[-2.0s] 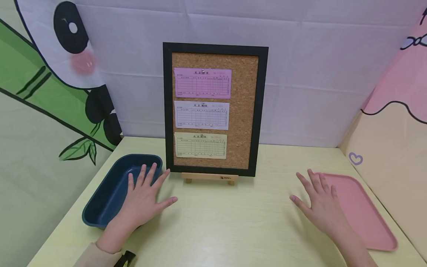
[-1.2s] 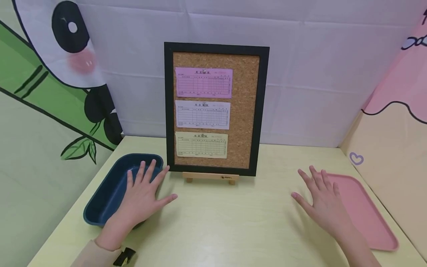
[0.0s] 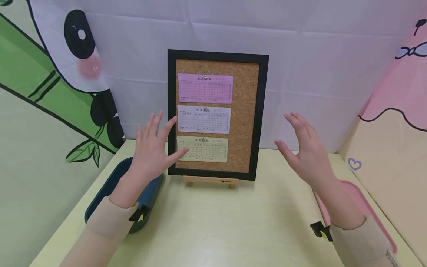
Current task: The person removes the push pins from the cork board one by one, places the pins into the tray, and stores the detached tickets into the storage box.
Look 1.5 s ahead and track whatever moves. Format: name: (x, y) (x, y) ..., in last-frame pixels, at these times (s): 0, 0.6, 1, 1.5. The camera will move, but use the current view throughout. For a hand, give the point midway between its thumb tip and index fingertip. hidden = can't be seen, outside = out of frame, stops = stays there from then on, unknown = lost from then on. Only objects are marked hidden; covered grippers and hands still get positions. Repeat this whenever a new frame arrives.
left hand: (177, 134) (180, 106) (182, 93) (181, 85)
right hand: (275, 129) (250, 97) (227, 82) (209, 76)

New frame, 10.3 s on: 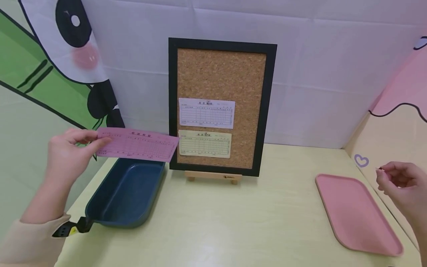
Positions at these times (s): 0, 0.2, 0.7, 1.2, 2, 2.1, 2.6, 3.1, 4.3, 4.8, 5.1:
pink paper ticket: (137, 145) (131, 150) (123, 162) (121, 175) (131, 187) (132, 188) (135, 191) (136, 195) (132, 200) stops
small metal push pin: (379, 169) (376, 176) (367, 189) (358, 198) (348, 202) (348, 202) (344, 207) stops
left hand: (101, 139) (96, 143) (91, 151) (100, 160) (120, 166) (122, 166) (133, 169) (137, 173) (141, 167) (143, 159) (144, 154)
right hand: (372, 172) (368, 179) (360, 192) (350, 198) (340, 202) (339, 202) (336, 206) (334, 207) (340, 199) (343, 191) (343, 183)

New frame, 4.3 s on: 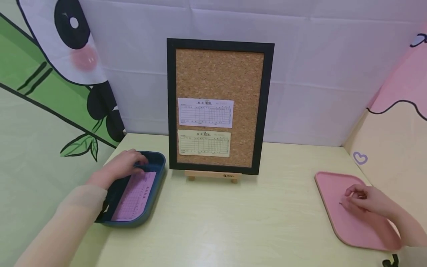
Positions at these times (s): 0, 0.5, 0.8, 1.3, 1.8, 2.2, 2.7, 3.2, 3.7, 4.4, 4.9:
left hand: (141, 168) (143, 159) (144, 154) (148, 148) (155, 141) (161, 135) (172, 129) (176, 125) (178, 120) (180, 112) (180, 109)
right hand: (340, 197) (342, 188) (341, 181) (333, 174) (316, 165) (297, 158) (272, 144) (247, 131) (221, 119) (208, 106) (202, 103)

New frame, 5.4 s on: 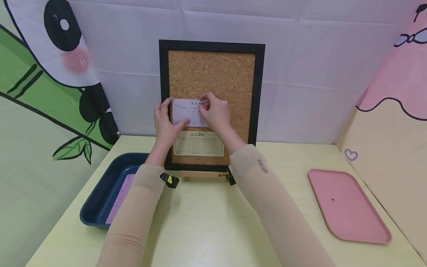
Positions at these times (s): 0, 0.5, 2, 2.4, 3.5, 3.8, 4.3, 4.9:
small metal push pin: (201, 102) (201, 103) (201, 102) (201, 102) (202, 102) (205, 102) (207, 103) (233, 92)
left hand: (176, 108) (175, 108) (172, 111) (172, 111) (172, 111) (172, 112) (169, 112) (164, 114)
right hand: (195, 103) (196, 103) (196, 103) (196, 103) (197, 103) (199, 103) (203, 103) (230, 94)

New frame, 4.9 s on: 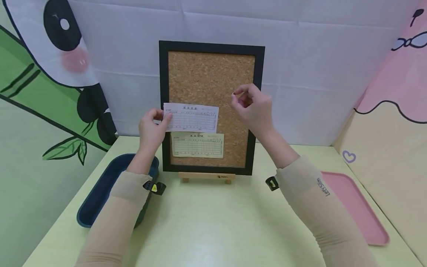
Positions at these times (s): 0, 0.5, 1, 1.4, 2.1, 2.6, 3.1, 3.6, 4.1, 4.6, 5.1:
white paper ticket: (191, 118) (184, 118) (176, 122) (165, 131) (136, 156) (123, 166) (117, 179) (115, 187) (113, 191) (122, 193) (125, 196)
small metal push pin: (234, 93) (270, 99) (314, 121) (342, 141) (359, 169) (366, 180) (361, 186) (355, 191) (352, 193) (346, 197) (343, 201)
left hand: (163, 115) (156, 115) (146, 120) (132, 129) (100, 150) (89, 158) (85, 167) (89, 171) (94, 174) (107, 174) (115, 175)
right hand: (230, 95) (266, 101) (310, 123) (337, 143) (353, 173) (358, 183) (353, 190) (348, 193) (345, 195) (339, 197) (336, 202)

